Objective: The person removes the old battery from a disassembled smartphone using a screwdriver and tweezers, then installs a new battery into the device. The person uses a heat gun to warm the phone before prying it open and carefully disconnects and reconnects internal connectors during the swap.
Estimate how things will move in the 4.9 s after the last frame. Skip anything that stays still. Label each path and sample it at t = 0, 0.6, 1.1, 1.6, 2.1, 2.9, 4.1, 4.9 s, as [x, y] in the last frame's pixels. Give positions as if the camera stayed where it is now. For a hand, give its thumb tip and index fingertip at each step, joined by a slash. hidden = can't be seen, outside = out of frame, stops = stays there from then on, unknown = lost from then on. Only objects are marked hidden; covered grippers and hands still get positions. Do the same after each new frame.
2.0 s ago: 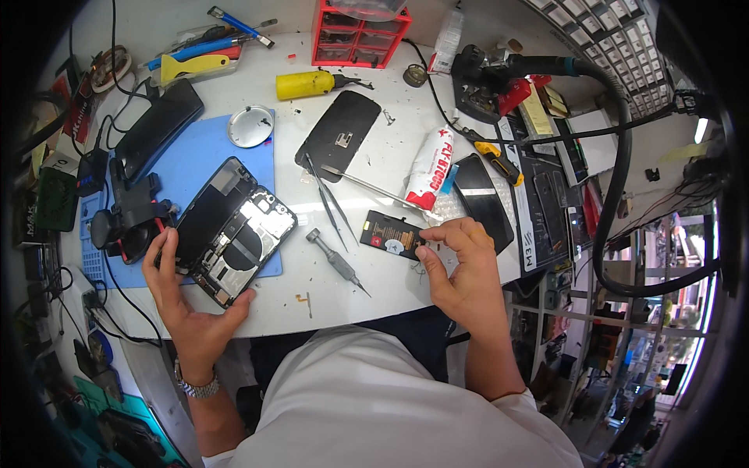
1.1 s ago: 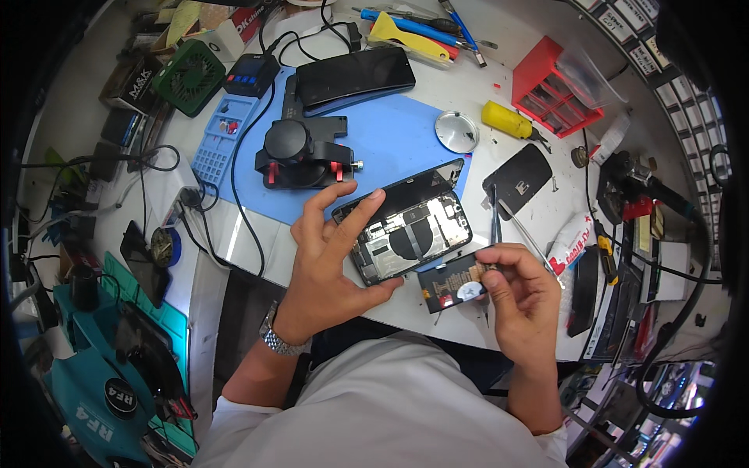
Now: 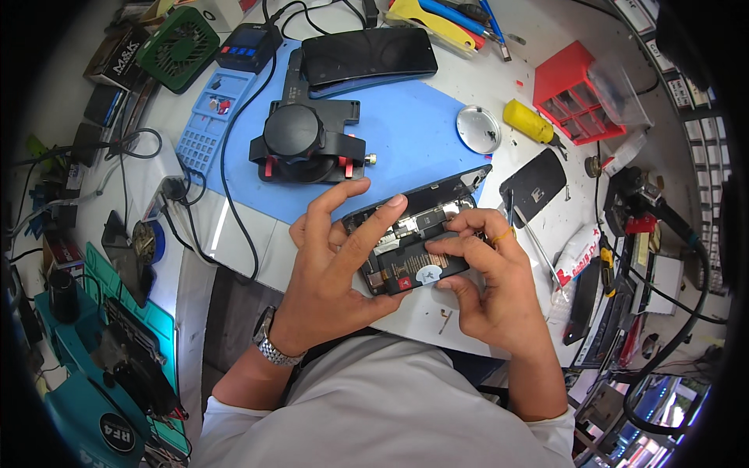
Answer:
right hand: [453, 280]/[434, 249] [445, 274]/[428, 248] [448, 280]/[422, 238] [449, 282]/[417, 237] [451, 274]/[415, 234] [455, 283]/[421, 242] [440, 296]/[419, 244] [438, 296]/[418, 247]

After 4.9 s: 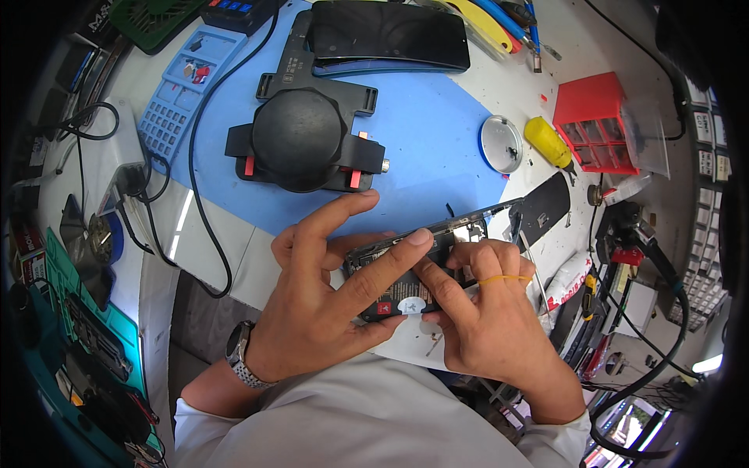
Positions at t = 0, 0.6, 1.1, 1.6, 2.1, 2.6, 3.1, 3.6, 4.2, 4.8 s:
opened black smartphone: [420, 260] [422, 259] [421, 262] [420, 265] [421, 256] [417, 250] [417, 245] [422, 245] [415, 247] [419, 251]
left hand: [394, 316]/[419, 238] [393, 313]/[421, 237] [394, 312]/[417, 244] [394, 313]/[416, 243] [390, 310]/[410, 232] [385, 307]/[405, 223] [383, 302]/[402, 220] [383, 300]/[398, 218] [381, 305]/[398, 216] [390, 310]/[411, 231]
right hand: [431, 319]/[417, 267] [442, 320]/[419, 263] [439, 315]/[418, 264] [431, 322]/[419, 262] [446, 319]/[431, 263] [437, 320]/[435, 267] [428, 280]/[434, 275] [413, 284]/[421, 261] [425, 279]/[432, 263] [415, 316]/[419, 262]

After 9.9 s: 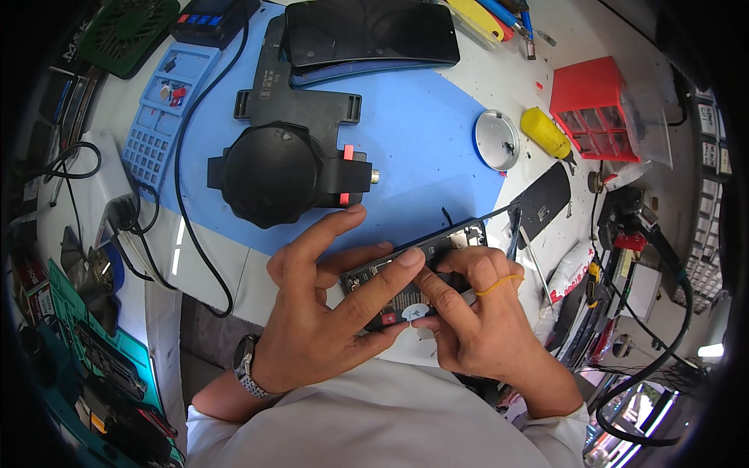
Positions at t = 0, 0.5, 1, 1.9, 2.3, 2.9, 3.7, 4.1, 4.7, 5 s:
black phone battery: [407, 301] [410, 300] [410, 300] [399, 296] [397, 290] [398, 293] [406, 297] [429, 299] [479, 317] [503, 327]
left hand: [397, 313]/[417, 252] [398, 312]/[416, 251] [397, 314]/[414, 251] [395, 323]/[397, 242] [394, 318]/[398, 236] [391, 315]/[397, 237] [399, 318]/[408, 249] [404, 326]/[405, 249] [356, 284]/[366, 250] [356, 314]/[375, 281]
right hand: [422, 323]/[412, 271] [429, 320]/[412, 273] [448, 316]/[416, 272] [424, 314]/[421, 273] [423, 309]/[413, 267] [428, 313]/[412, 268] [427, 316]/[415, 275] [448, 316]/[445, 278] [481, 331]/[498, 307] [503, 337]/[527, 317]

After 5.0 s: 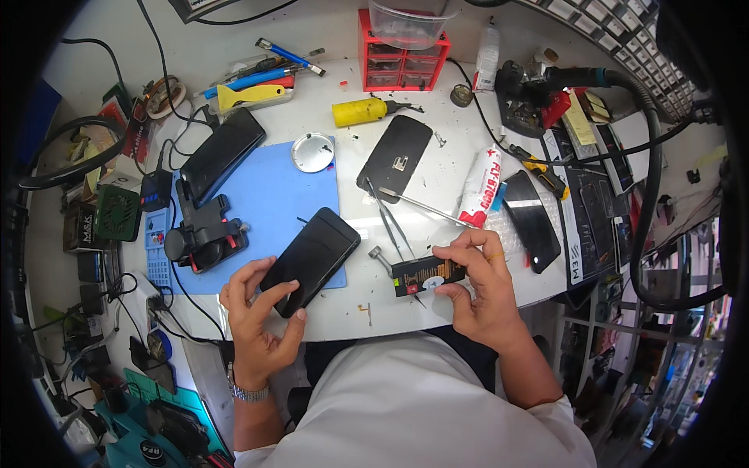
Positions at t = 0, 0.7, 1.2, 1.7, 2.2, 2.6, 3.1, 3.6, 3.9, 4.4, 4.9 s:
black phone battery: [427, 274] [411, 312] [406, 318] [407, 328] [408, 339] [406, 348] [402, 332] [400, 336] [377, 307] [451, 271] [415, 265]
left hand: [298, 314]/[291, 285] [404, 309]/[402, 293] [415, 317]/[412, 302] [411, 328]/[403, 310] [415, 335]/[410, 327] [422, 343]/[419, 338] [407, 329]/[399, 310] [413, 334]/[403, 316] [367, 306]/[359, 292] [330, 289]/[287, 210] [337, 298]/[277, 220]
right hand: [448, 284]/[435, 252] [435, 314]/[437, 287] [436, 318]/[440, 315] [428, 330]/[434, 320] [433, 337]/[439, 334] [436, 345]/[440, 342] [429, 321]/[431, 320] [416, 326]/[419, 329] [421, 314]/[427, 284] [472, 273]/[460, 250] [426, 255]/[429, 221]

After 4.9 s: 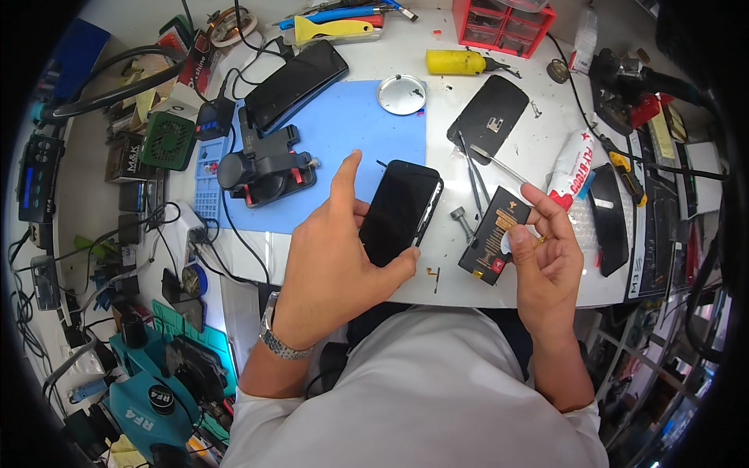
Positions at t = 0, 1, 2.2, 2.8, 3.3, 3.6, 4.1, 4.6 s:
black phone battery: [496, 235] [410, 231] [407, 239] [413, 238] [411, 252] [410, 250] [411, 245] [411, 244]
left hand: [406, 255]/[352, 160] [364, 242]/[328, 178] unknown
right hand: [511, 227]/[517, 192] [418, 276]/[417, 211] [409, 288]/[392, 236] [414, 288]/[392, 234] [408, 303]/[390, 239] [400, 295]/[390, 238] [411, 289]/[397, 231] [409, 290]/[387, 239]

